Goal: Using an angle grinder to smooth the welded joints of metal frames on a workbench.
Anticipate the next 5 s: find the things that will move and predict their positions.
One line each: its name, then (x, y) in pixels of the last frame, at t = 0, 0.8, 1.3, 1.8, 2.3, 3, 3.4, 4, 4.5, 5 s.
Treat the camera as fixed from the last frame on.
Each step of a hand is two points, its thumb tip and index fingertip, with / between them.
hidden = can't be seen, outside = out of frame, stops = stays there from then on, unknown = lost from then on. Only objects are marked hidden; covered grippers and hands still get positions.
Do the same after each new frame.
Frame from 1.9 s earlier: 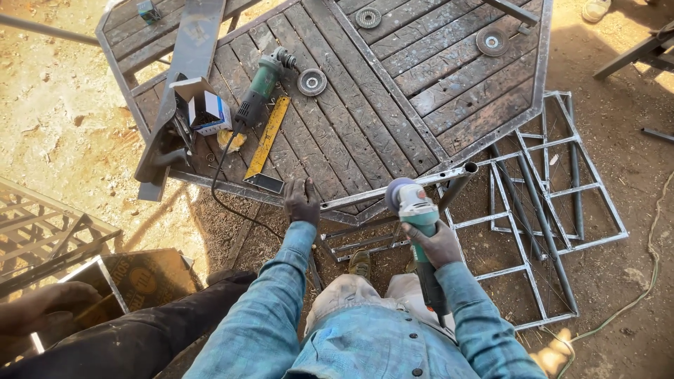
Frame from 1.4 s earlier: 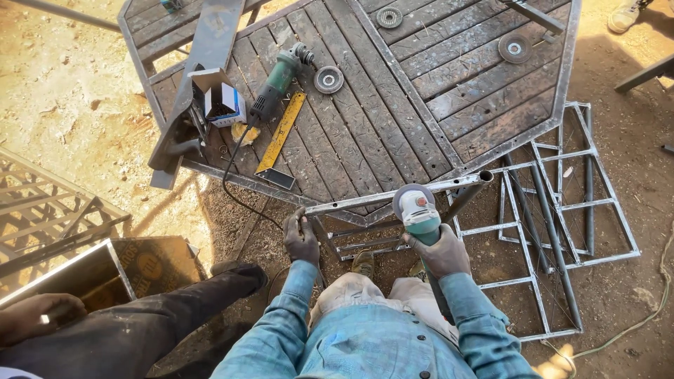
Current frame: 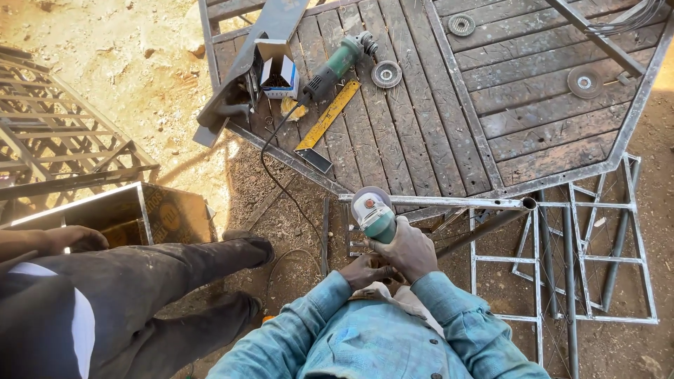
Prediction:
teal and silver angle grinder: (380, 226) (376, 210) (370, 197) (362, 191) (361, 191) (358, 193) (367, 191) (392, 194) (382, 183) (468, 198)
welded metal frame with drilled bar and round tube: (430, 223) (431, 224) (418, 234) (408, 234) (406, 234) (406, 234) (405, 234) (395, 230) (391, 224) (403, 223)
left hand: (401, 269)/(400, 269) (403, 245)/(398, 260) (409, 230)/(406, 245) (403, 222)/(406, 226) (402, 226)/(405, 226) (400, 228)/(402, 224) (405, 226)/(406, 225) (416, 225)/(414, 220) (407, 218)/(403, 207) (415, 217)/(413, 201)
right hand: (363, 241)/(393, 233) (350, 228)/(380, 217) (354, 219)/(381, 201) (345, 214)/(376, 195) (347, 214)/(375, 196) (346, 214)/(371, 197) (352, 213)/(381, 197) (363, 202)/(390, 195) (357, 184)/(375, 184) (441, 198)/(472, 197)

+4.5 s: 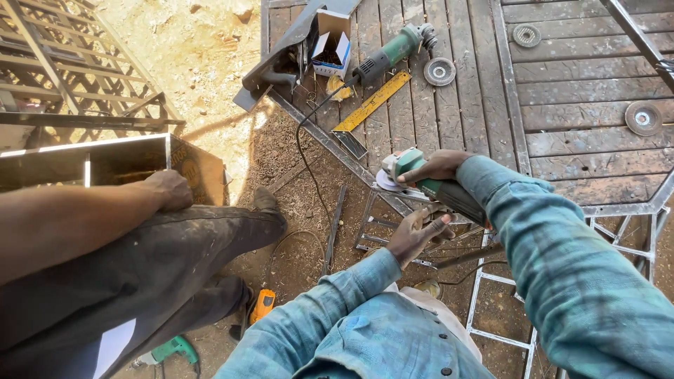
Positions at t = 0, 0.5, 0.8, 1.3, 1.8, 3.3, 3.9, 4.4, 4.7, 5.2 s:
teal and silver angle grinder: (423, 181) (508, 214) (534, 241) (479, 241) (514, 262) (499, 261) (480, 269) (488, 280) (487, 281) (497, 286)
left hand: (452, 221)/(444, 209) (460, 221)/(459, 205) (374, 192)/(374, 178) (373, 189)/(367, 189) stops
right hand: (399, 178)/(415, 181) (482, 208)/(510, 214) (503, 233)/(526, 245) (454, 236)/(479, 242) (487, 254)/(510, 268) (472, 248)/(484, 252) (455, 262)/(471, 262) (464, 275)/(480, 278) (464, 276)/(480, 278) (472, 279)/(487, 281)

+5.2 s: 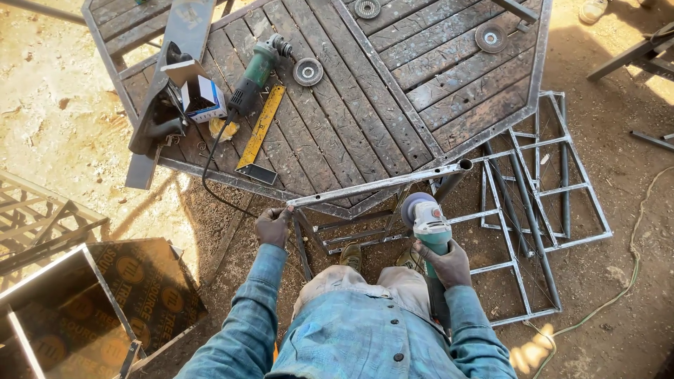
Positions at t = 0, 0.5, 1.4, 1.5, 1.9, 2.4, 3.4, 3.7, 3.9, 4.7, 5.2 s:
teal and silver angle grinder: (435, 242) (436, 246) (436, 254) (435, 255) (439, 259) (457, 256) (483, 259) (492, 280) (515, 298) (603, 376) outside
welded metal frame with drilled bar and round tube: (371, 204) (371, 206) (371, 206) (372, 207) (375, 214) (381, 219) (379, 233) (388, 230) (393, 232) (400, 282) (425, 303)
left hand: (292, 205)/(288, 210) (292, 206)/(287, 211) (296, 207)/(295, 199) (296, 210)/(295, 202) (294, 221)/(294, 212) (298, 234)/(303, 224) (301, 254)/(305, 241) (303, 250)/(305, 241) (308, 239)/(309, 246) (346, 288)/(353, 292) (379, 304)/(378, 298)
right hand: (412, 247)/(427, 241) (415, 249)/(430, 244) (414, 258)/(431, 250) (414, 258)/(430, 251) (417, 260)/(434, 254) (433, 251)/(450, 251) (465, 237)/(479, 252) (464, 266)/(478, 278) (501, 290)/(509, 290) (583, 367)/(583, 374) outside

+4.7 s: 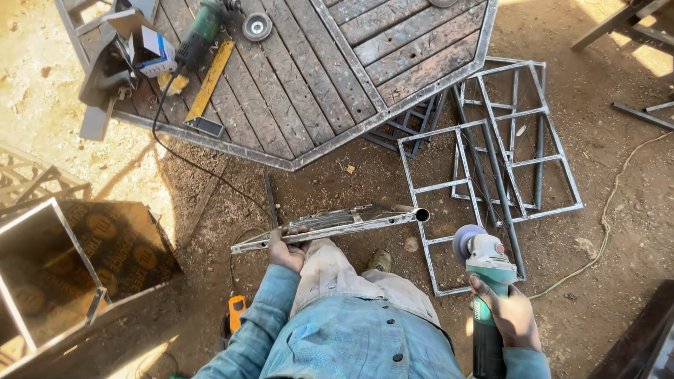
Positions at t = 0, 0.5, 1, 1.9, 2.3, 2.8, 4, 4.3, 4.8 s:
teal and silver angle grinder: (489, 286) (522, 312) (478, 312) (514, 321) (520, 317) (534, 336) (408, 313) (379, 312) (364, 302)
welded metal frame with drilled bar and round tube: (335, 223) (351, 238) (344, 237) (347, 222) (363, 225) (402, 209) (388, 174) (380, 171) (379, 169)
left hand: (282, 227)/(287, 231) (304, 237)/(303, 230) (288, 196)/(300, 203) (335, 206)/(335, 201) (359, 196)/(357, 195) (414, 166)/(407, 170) (391, 145)/(376, 134) (380, 141)/(367, 128) (377, 137)/(364, 130)
right hand: (471, 279)/(475, 288) (506, 306)/(511, 315) (463, 314)/(465, 306) (496, 318)/(500, 318) (509, 315)/(509, 326) (525, 329)/(524, 337) (394, 309)/(397, 301) (365, 308)/(367, 300) (353, 293)/(357, 293)

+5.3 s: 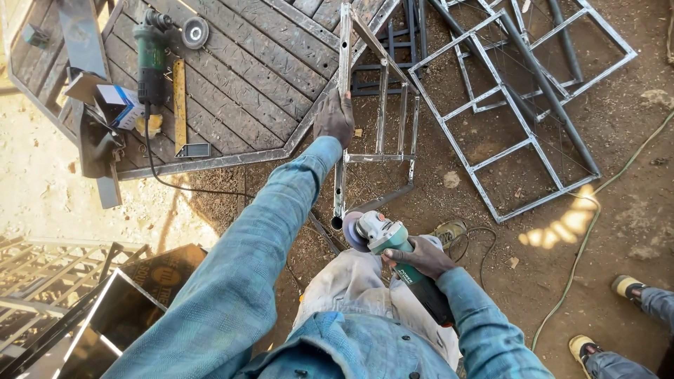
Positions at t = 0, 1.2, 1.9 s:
teal and silver angle grinder: (399, 258) (394, 244) (395, 247)
right hand: (386, 251)/(390, 253) (377, 244)/(388, 243) (371, 247)/(382, 244)

